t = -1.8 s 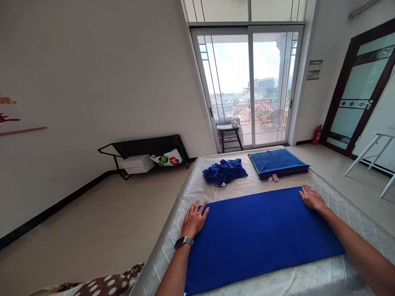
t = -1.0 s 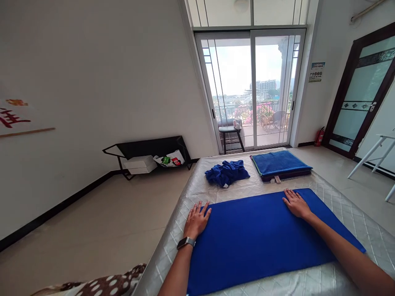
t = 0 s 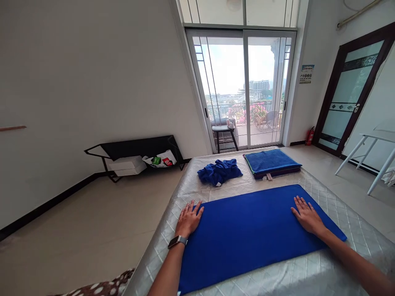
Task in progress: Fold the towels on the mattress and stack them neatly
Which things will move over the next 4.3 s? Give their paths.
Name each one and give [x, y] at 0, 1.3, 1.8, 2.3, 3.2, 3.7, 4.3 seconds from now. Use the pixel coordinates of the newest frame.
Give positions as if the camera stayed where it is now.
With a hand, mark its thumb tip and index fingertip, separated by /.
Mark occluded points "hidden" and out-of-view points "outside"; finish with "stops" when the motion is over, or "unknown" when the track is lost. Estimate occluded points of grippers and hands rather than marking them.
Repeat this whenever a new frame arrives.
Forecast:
blue towel with white tag: [253, 230] [253, 230] [253, 230] [253, 230] [253, 225] [245, 228] [225, 236]
left hand: [201, 209]/[199, 200] [183, 272]/[185, 254] [198, 211]/[195, 204] unknown
right hand: [291, 208]/[291, 197] [309, 209]/[308, 200] [296, 185]/[293, 183] [296, 184]/[294, 184] [297, 184]/[295, 185] [285, 177]/[286, 180] [200, 190]/[197, 193]

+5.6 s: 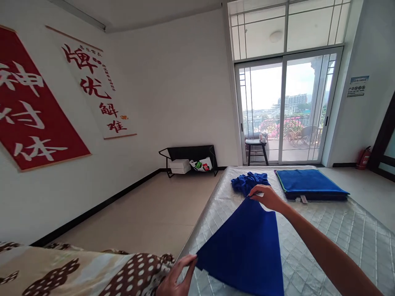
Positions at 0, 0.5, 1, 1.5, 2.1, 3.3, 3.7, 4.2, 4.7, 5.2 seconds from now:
blue towel with white tag: [250, 249] [265, 232] [282, 233] [290, 240] [301, 248] [279, 256] stops
left hand: [195, 263]/[196, 259] [205, 210]/[209, 200] [223, 199]/[223, 195] [232, 208]/[226, 202] [242, 219]/[247, 222] [242, 267]/[239, 273] [242, 250]/[243, 251] [242, 236]/[242, 238] [241, 219]/[243, 219] [284, 226]/[283, 216]
right hand: [249, 195]/[249, 197] [305, 189]/[305, 188] [333, 194]/[319, 193] [343, 200]/[329, 194] [352, 204]/[332, 201] unknown

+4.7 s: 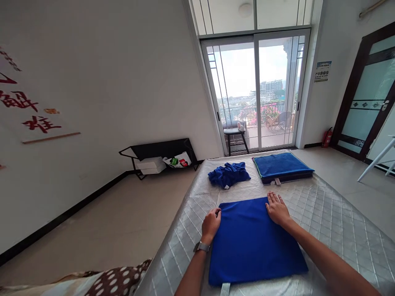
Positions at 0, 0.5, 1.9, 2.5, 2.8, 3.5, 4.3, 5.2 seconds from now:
left hand: [218, 211]/[221, 210] [260, 209]/[259, 200] [249, 210]/[244, 202] [232, 208]/[225, 201] [266, 215]/[264, 206] [227, 215]/[222, 206] [270, 224]/[268, 211] [228, 232]/[219, 221]
right hand: [267, 203]/[267, 194] [265, 204]/[267, 195] [265, 203]/[267, 194] [266, 206]/[268, 196] [267, 207]/[268, 197] [266, 206]/[269, 196] [268, 215]/[269, 204] [271, 228]/[273, 214]

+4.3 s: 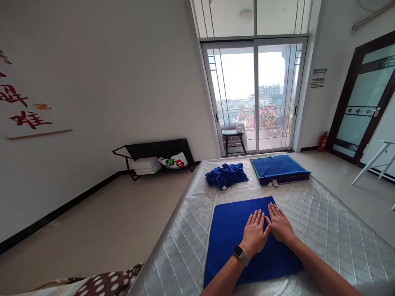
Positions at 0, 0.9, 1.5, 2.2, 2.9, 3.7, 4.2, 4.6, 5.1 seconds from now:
left hand: [268, 225]/[265, 212] [225, 234]/[216, 222] [271, 237]/[266, 220] [228, 240]/[219, 226] [265, 255]/[261, 232] [226, 259]/[217, 238] [253, 233]/[246, 219] [242, 215]/[236, 205] [228, 214]/[220, 206]
right hand: [265, 216]/[267, 205] [268, 229]/[270, 215] [270, 232]/[271, 218] [269, 233]/[270, 218] [273, 247]/[274, 228] [266, 228]/[267, 215] [264, 215]/[268, 204] [264, 214]/[267, 203] [262, 209]/[265, 200]

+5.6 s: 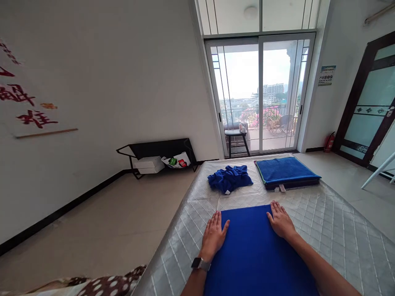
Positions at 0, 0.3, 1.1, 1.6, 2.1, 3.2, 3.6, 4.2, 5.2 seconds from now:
left hand: [227, 222]/[221, 212] [222, 221]/[216, 212] [249, 218]/[244, 207] [228, 218]/[223, 209] [220, 218]/[220, 209] [219, 210]/[220, 210] [218, 210]/[218, 207] [218, 209]/[219, 207] [264, 210]/[263, 202]
right hand: [268, 212]/[271, 202] [267, 212]/[270, 202] [267, 212]/[270, 201] [268, 212]/[270, 201] [268, 212]/[270, 201] [279, 203]/[276, 202] [277, 203]/[277, 200] [277, 200]/[275, 200] [267, 209]/[265, 200]

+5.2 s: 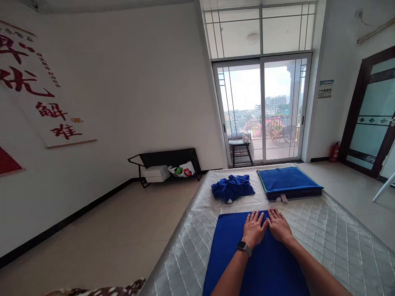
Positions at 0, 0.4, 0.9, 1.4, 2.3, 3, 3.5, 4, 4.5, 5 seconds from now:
left hand: [265, 220]/[264, 212] [229, 221]/[223, 212] [240, 218]/[235, 210] [245, 222]/[245, 214] [225, 228]/[219, 218] [272, 230]/[269, 219] [222, 233]/[219, 223] [226, 230]/[218, 220] [249, 233]/[243, 221] [247, 248]/[240, 232]
right hand: [268, 219]/[266, 209] [267, 217]/[266, 208] [265, 217]/[267, 207] [266, 217]/[266, 208] [268, 227]/[272, 216] stops

